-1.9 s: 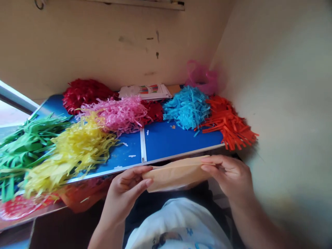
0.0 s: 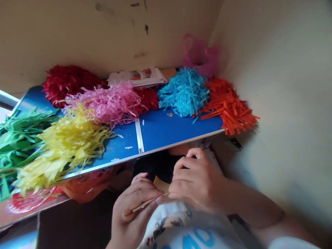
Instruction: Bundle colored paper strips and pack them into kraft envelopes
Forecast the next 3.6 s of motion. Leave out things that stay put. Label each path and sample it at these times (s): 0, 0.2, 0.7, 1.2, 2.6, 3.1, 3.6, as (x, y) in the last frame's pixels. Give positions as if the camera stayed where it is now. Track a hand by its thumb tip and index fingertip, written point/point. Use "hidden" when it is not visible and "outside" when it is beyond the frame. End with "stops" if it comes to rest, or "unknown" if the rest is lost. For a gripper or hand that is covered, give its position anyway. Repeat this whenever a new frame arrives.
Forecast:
kraft envelope: (162, 188) (163, 193) (161, 189) (161, 192) (146, 140) (142, 78) (142, 78)
left hand: (159, 196)/(162, 196) (138, 191)/(135, 190) (129, 189)/(130, 185) (131, 196)/(127, 183) unknown
right hand: (172, 185)/(175, 190) (193, 162)/(195, 170) (175, 175)/(177, 178) (182, 178)/(183, 185) (173, 106)/(175, 115) (155, 97)/(159, 85) (156, 178)/(155, 179)

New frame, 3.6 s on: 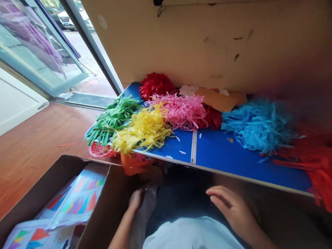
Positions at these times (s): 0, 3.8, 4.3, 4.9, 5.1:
orange fringed paper tassel: hidden outside outside (251, 224) (249, 223)
right hand: (212, 197)/(207, 196) outside outside (277, 202)/(256, 197) (257, 191)/(245, 190)

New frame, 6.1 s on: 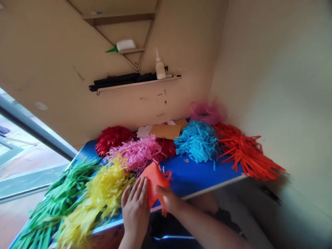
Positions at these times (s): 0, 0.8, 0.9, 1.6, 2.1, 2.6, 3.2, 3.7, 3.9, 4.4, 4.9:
orange fringed paper tassel: (155, 183) (184, 181) (183, 180) (175, 176) (177, 180) (177, 180) (179, 175) (178, 177) stops
left hand: (144, 194)/(149, 178) (176, 188)/(183, 178) (177, 189)/(182, 179) (165, 194)/(163, 175) (171, 179)/(170, 184) (170, 175)/(170, 181) (171, 176)/(174, 177) (169, 182)/(173, 181) (174, 183)/(172, 179) (169, 179)/(169, 181) (168, 174)/(167, 180)
right hand: (153, 188)/(145, 180) (204, 160)/(199, 163) (201, 163)/(199, 166) (188, 178)/(187, 180) (183, 174)/(186, 177) (183, 174)/(185, 176) (188, 170)/(186, 170) (193, 178)/(185, 174) (189, 175)/(189, 176) (186, 170)/(190, 172) (187, 169)/(191, 171)

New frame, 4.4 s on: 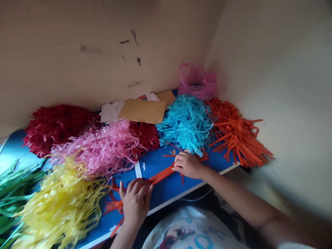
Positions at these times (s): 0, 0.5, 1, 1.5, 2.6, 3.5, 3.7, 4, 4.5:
left hand: (150, 186)/(152, 185) (150, 177)/(148, 183) (156, 179)/(158, 179) (149, 186)/(150, 188) (158, 180)/(161, 181) (151, 185)/(157, 179) (147, 188)/(152, 185) (150, 183)/(149, 185) (157, 180)/(161, 179)
right hand: (172, 168)/(176, 169) (173, 165)/(178, 168) (166, 172)/(168, 171) (175, 172)/(179, 172) (166, 171)/(169, 174) (165, 174)/(167, 177) (172, 170)/(174, 173) (172, 170)/(175, 173) (168, 170)/(171, 173)

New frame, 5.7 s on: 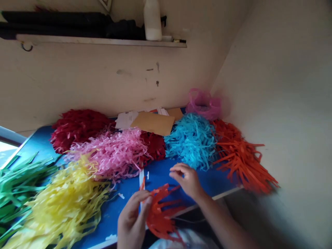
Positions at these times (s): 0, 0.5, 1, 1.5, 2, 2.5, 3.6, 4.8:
orange fringed paper tassel: (160, 213) (157, 211) (158, 216) (160, 229) (166, 234) (158, 219) (170, 241) outside
white ribbon: (191, 221) (191, 221) (191, 221) (191, 221) (191, 221) (191, 221) (192, 238) (225, 225)
left hand: (151, 197)/(153, 196) (161, 192)/(162, 194) (163, 199)/(167, 199) (168, 212)/(171, 213) (170, 215)/(171, 216) (172, 221)/(175, 219) (182, 237)/(182, 242) (182, 227)/(179, 231)
right hand: (168, 172)/(167, 172) (166, 191)/(165, 191) (169, 198)/(170, 195) (174, 210)/(173, 208) (176, 218)/(175, 211) (181, 215)/(180, 212) (206, 235)/(205, 233) (244, 171)/(233, 179)

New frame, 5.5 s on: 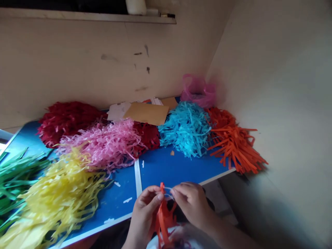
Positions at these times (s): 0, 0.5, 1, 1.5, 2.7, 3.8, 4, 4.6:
orange fringed paper tassel: (164, 216) (166, 213) (187, 205) (173, 216) stops
white ribbon: (170, 194) (164, 187) (202, 172) (201, 187) (182, 180) (172, 170) (169, 178) (163, 191)
light blue paper tassel: hidden hidden (181, 143) (182, 148) (162, 214) (162, 212) (157, 216) (157, 218)
left hand: (163, 194)/(160, 192) (169, 195)/(165, 196) (187, 201)/(190, 194) (189, 140)/(189, 140) (159, 194)/(158, 193) (162, 191)/(161, 190) (156, 187)/(157, 186) (157, 192)/(157, 191)
right hand: (173, 189)/(177, 204) (172, 190)/(173, 195) (192, 134)/(192, 135) (193, 156)/(191, 151) (162, 188)/(159, 194) (166, 184)/(166, 186) (167, 184)/(168, 194) (164, 192)/(171, 207)

